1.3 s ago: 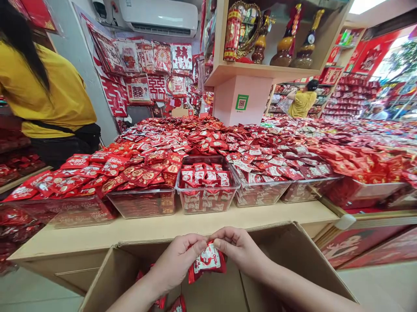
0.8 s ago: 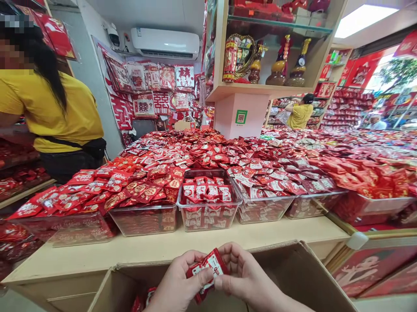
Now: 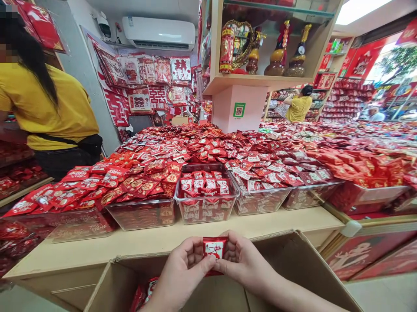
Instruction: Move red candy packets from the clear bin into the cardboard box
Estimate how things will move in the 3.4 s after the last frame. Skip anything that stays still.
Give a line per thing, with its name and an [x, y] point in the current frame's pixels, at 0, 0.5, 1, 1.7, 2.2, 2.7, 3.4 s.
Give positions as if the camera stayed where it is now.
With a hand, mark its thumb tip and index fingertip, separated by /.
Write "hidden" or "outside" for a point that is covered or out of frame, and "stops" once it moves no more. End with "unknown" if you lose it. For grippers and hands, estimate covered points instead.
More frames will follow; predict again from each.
left hand: [214, 253]/[212, 240] [207, 244]/[208, 236] [208, 190]/[205, 191] [205, 188]/[199, 191] [210, 183]/[207, 182] unknown
right hand: [212, 270]/[216, 248] [218, 256]/[216, 240] [228, 175]/[224, 173] [227, 189]/[221, 190] [223, 182]/[219, 180] [216, 178]/[217, 176] [214, 174]/[214, 172]

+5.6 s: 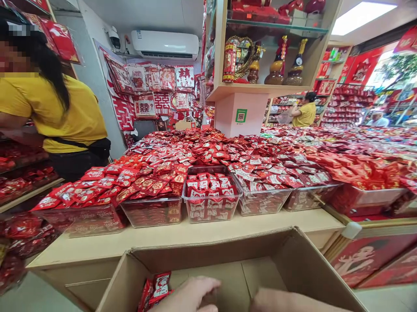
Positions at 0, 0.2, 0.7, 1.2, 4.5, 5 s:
red and white candy packet: hidden [220, 277] [226, 271] [221, 266] hidden hidden
left hand: [218, 311]/[225, 288] [230, 286]/[232, 269] [227, 268]/[233, 259] [223, 258]/[226, 251] unknown

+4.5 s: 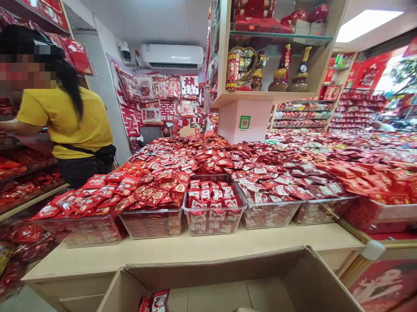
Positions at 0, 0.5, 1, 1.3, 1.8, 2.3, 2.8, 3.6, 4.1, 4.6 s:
red and white candy packet: hidden hidden hidden [228, 308] [223, 299] [225, 297] [222, 292] [222, 284] [216, 281] [209, 282]

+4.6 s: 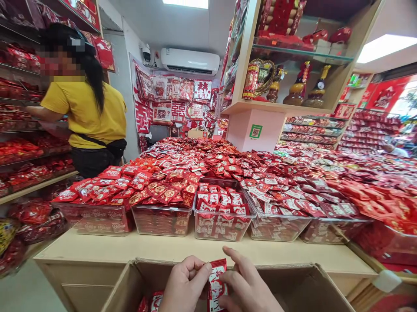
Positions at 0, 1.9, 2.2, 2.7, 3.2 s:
red and white candy packet: hidden outside outside [226, 299] [229, 284]
left hand: [213, 262]/[209, 277] [198, 246]/[201, 249] [204, 254]/[206, 259] [231, 305]/[235, 280] [220, 270]/[232, 273]
right hand: [220, 294]/[221, 285] outside outside outside/[230, 293] [242, 293]/[234, 291]

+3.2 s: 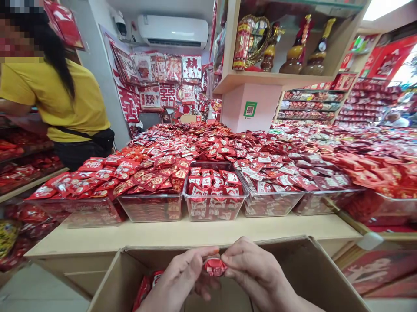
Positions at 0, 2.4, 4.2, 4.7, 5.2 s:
red and white candy packet: hidden hidden hidden [220, 255] [209, 266]
left hand: [206, 254]/[220, 253] [200, 247]/[199, 262] unknown
right hand: [228, 273]/[219, 273] [218, 184]/[219, 183] unknown

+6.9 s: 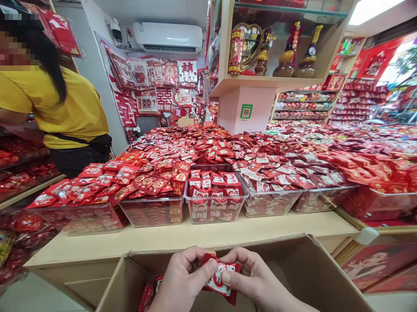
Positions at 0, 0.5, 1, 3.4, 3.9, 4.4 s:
red and white candy packet: [220, 277] [218, 264] [218, 254] hidden hidden hidden
left hand: [220, 263]/[217, 265] [215, 252]/[218, 253] [210, 247]/[213, 239] unknown
right hand: [223, 277]/[225, 273] [227, 257]/[221, 260] [226, 253]/[224, 255] unknown

